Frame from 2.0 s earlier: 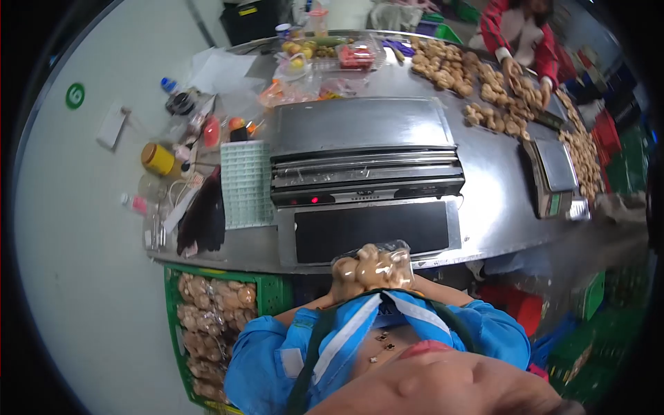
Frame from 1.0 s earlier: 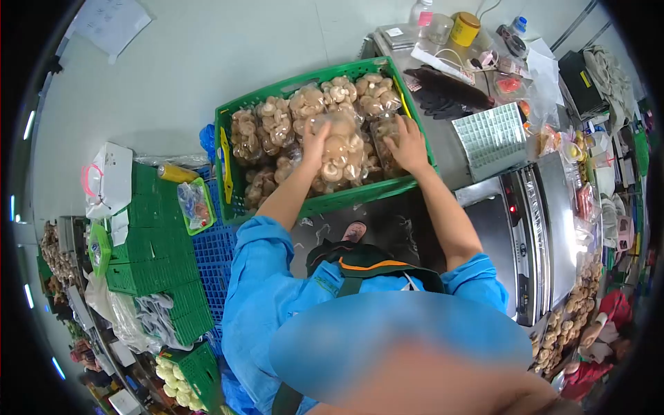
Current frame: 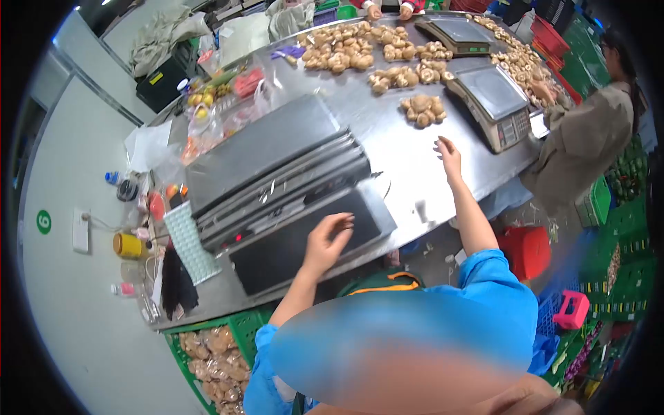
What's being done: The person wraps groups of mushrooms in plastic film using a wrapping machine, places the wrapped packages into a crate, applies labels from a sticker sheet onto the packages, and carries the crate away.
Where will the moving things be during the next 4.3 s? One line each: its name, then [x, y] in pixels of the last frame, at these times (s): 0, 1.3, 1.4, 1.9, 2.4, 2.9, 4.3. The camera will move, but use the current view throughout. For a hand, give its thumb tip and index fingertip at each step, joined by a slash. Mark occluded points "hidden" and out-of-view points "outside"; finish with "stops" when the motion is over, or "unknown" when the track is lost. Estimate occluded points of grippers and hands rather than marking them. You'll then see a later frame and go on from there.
clear tray of mushrooms: [423, 109] [257, 147] [245, 156] [241, 159] [241, 159] [248, 185] [299, 319]
left hand: [344, 228]/[344, 216] [234, 140]/[233, 142] [221, 151]/[219, 151] [198, 221]/[206, 212] [190, 139]/[193, 134] [208, 191]/[222, 192] [284, 329]/[286, 311]
right hand: [437, 143]/[436, 140] [258, 138]/[278, 121] [244, 143]/[266, 128] [298, 166]/[288, 164] [250, 96]/[249, 100] [268, 152]/[274, 162] [281, 328]/[261, 305]

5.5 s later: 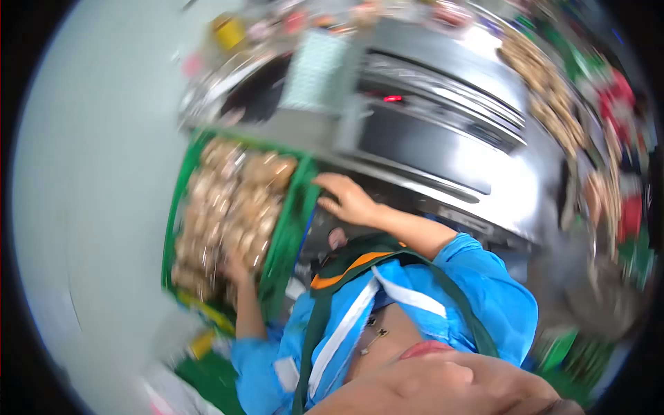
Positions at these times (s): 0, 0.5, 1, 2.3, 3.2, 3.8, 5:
clear tray of mushrooms: [545, 117] [545, 117] [545, 115] [451, 57] [453, 56] [455, 87] [435, 208]
left hand: [232, 250]/[225, 253] [532, 161]/[535, 158] [550, 105]/[540, 93] [433, 34]/[426, 24] [426, 14]/[428, 15] [423, 53]/[421, 65] [425, 200]/[436, 192]
right hand: [326, 201]/[321, 181] [562, 161]/[561, 157] [562, 123]/[562, 127] [480, 72]/[490, 63] [493, 37]/[488, 36] [498, 77]/[485, 93] [472, 192]/[455, 168]

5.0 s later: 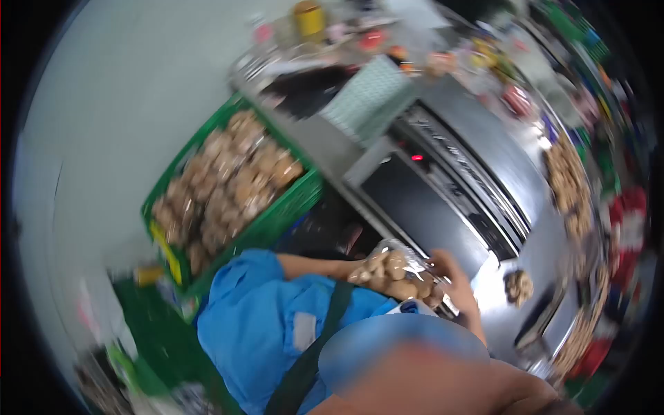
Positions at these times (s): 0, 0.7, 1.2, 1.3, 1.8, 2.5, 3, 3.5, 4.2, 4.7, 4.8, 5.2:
clear tray of mushrooms: [396, 276] [199, 239] stops
clear tray of mushrooms: [518, 286] [518, 286] [518, 286] [518, 286] [518, 286] [556, 257] [493, 143] [495, 138] [485, 154] [445, 200] [439, 210] [408, 248]
left hand: [391, 265]/[407, 262] [172, 233]/[180, 231] [176, 236]/[167, 231] [206, 244]/[203, 236] [487, 316]/[502, 298] [562, 254]/[562, 238] [487, 115]/[483, 108] [441, 126]/[452, 128] [473, 114]/[471, 120] [418, 172]/[414, 178] [407, 166]/[402, 178] [393, 225]/[392, 238]
right hand: [435, 280]/[435, 251] [212, 228]/[202, 202] [246, 226]/[243, 209] [301, 227]/[301, 214] [523, 312]/[525, 309] [566, 266]/[572, 268] [509, 163]/[526, 166] [510, 203]/[509, 198] [515, 160]/[508, 160] [473, 229]/[464, 233] [470, 245]/[462, 248] [407, 256]/[407, 245]

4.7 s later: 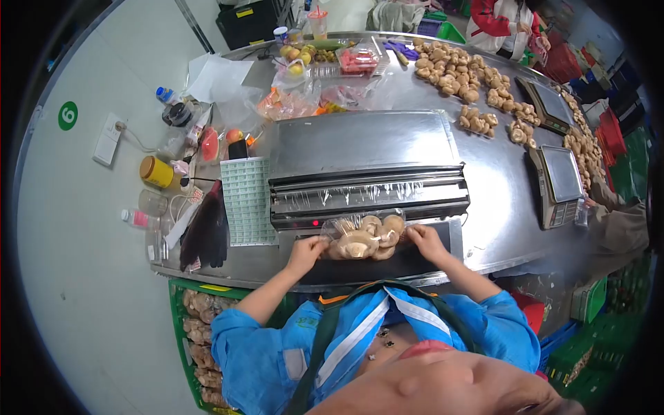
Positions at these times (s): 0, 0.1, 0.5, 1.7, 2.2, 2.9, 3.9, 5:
clear tray of mushrooms: [363, 237] [365, 249] [375, 287] outside [256, 409] [262, 410] stops
sheet of green stickers: [247, 201] [247, 201] [247, 201] [247, 201] [247, 201] [225, 222] [211, 407] [207, 412]
left hand: [323, 239]/[326, 243] [310, 246]/[316, 256] [348, 284]/[358, 292] outside outside [230, 375]/[222, 370] [203, 414]/[204, 413] outside
right hand: [409, 228]/[405, 236] [418, 242]/[414, 249] [379, 297]/[372, 287] [252, 414]/[234, 410] [241, 402]/[225, 395] [234, 245]/[237, 252] [206, 406]/[196, 404] [198, 381]/[188, 379]

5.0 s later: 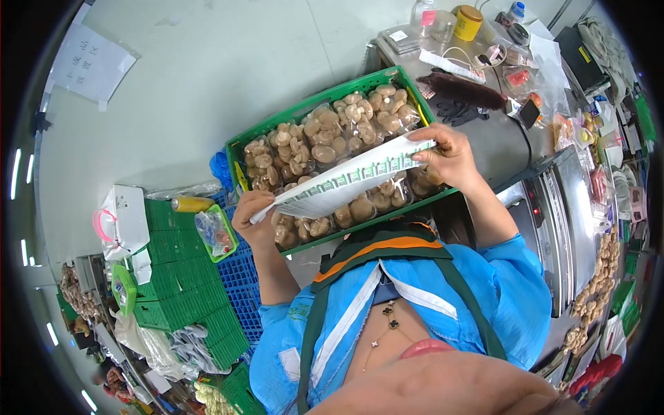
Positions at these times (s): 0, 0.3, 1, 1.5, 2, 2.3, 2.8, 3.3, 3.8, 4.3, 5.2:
sheet of green stickers: [348, 181] [348, 175] [324, 200] [326, 197] [298, 239] [294, 248] [287, 265] [276, 268] [253, 277] [252, 274] [259, 309]
left hand: [279, 203]/[271, 201] [267, 209]/[264, 210] [259, 184]/[258, 190] [266, 179]/[266, 185] [232, 245]/[234, 251] [231, 265]/[234, 269] [231, 281]/[235, 285] [237, 287]/[235, 287] [232, 277]/[232, 279] [234, 272]/[236, 274] [235, 312]/[238, 315]
right hand: [416, 157]/[412, 141] [411, 162]/[414, 158] [402, 164]/[395, 129] [379, 167]/[385, 153] [399, 116]/[401, 110] [378, 112]/[374, 103] [327, 145]/[318, 137] [287, 175]/[278, 170] [259, 217]/[252, 211] [258, 238]/[254, 230] [266, 230]/[257, 217]

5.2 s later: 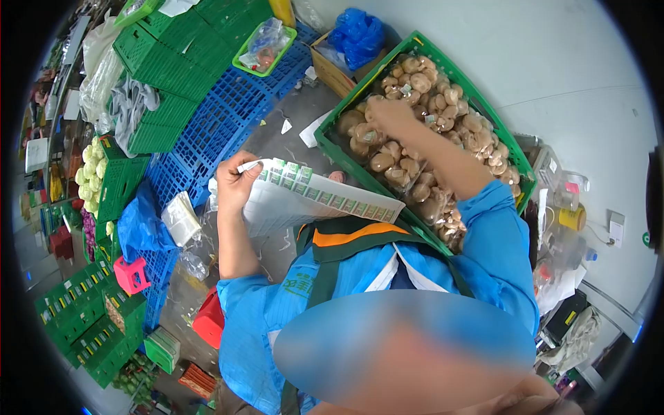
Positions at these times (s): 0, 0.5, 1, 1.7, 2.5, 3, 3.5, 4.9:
clear tray of mushrooms: [459, 215] [459, 215] [459, 215] [459, 215] [459, 215] [459, 215] [459, 215] [221, 251]
clear tray of mushrooms: [427, 193] [427, 193] [427, 193] [427, 193] [427, 193] [427, 193] [427, 193] [215, 278]
clear tray of mushrooms: [394, 164] [394, 164] [394, 164] [394, 164] [394, 164] [394, 164] [394, 164] [216, 282]
clear tray of mushrooms: [360, 130] [360, 130] [360, 130] [360, 130] [360, 130] [360, 130] [360, 130] [213, 286]
sheet of green stickers: [306, 200] [328, 205] [379, 212] [389, 204] [478, 239] [505, 287] [535, 262] hidden
green crate with yellow handles: [427, 143] [427, 143] [427, 143] [427, 143] [427, 143] [427, 143] [427, 143] [206, 214]
left hand: [263, 164]/[258, 167] [282, 163]/[276, 163] [365, 167]/[361, 164] [375, 139]/[371, 139] [481, 194]/[478, 186] [518, 302]/[522, 311] [387, 100]/[384, 75] [169, 325]/[173, 322]
right hand: [367, 129]/[375, 111] [417, 181]/[421, 166] [437, 202]/[440, 185] [469, 227]/[471, 225] [503, 243]/[500, 238] [508, 295]/[506, 277] [526, 282]/[536, 290] [231, 149]/[238, 134]

